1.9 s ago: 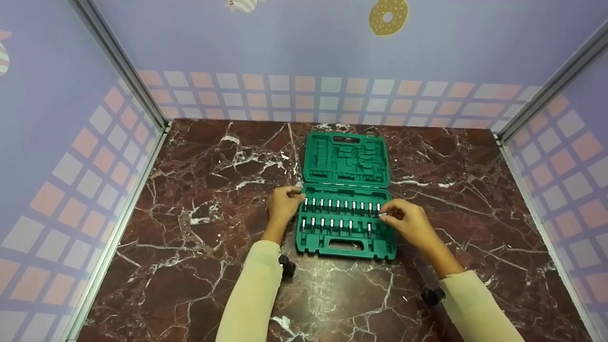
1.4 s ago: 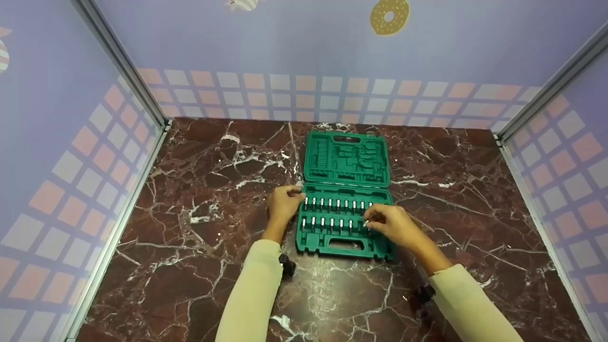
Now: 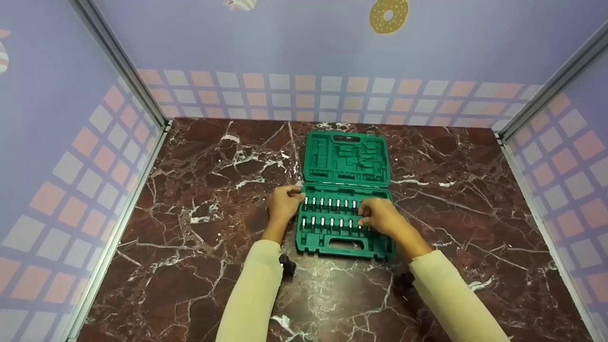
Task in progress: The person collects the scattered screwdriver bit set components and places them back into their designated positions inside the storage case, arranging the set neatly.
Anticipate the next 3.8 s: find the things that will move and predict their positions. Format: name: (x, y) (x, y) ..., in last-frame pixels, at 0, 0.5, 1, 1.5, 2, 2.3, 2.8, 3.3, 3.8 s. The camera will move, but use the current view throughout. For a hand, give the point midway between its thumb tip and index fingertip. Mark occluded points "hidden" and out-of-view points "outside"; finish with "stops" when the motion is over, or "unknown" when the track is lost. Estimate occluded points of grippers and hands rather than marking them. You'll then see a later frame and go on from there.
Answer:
left hand: (300, 187) (300, 188) (299, 179) (300, 153) (303, 156) (302, 159) (302, 156) (304, 150) (305, 147)
right hand: (355, 216) (355, 216) (363, 196) (385, 159) (381, 163) (382, 164) (386, 161) (389, 156) (394, 152)

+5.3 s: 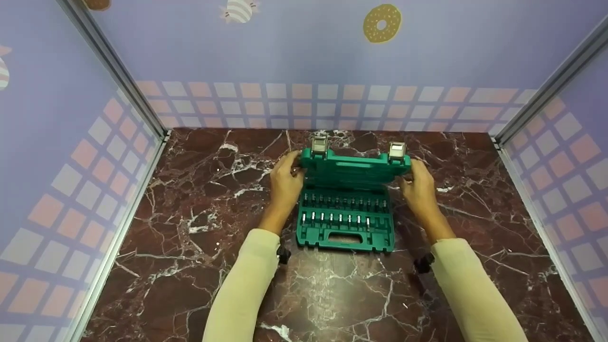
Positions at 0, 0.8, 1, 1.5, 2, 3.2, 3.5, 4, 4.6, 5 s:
left hand: (299, 156) (299, 176) (300, 180) (298, 186) (300, 188) (305, 210) (304, 213) (309, 208) stops
right hand: (395, 167) (398, 182) (400, 183) (401, 190) (393, 193) (383, 214) (382, 215) (380, 214) stops

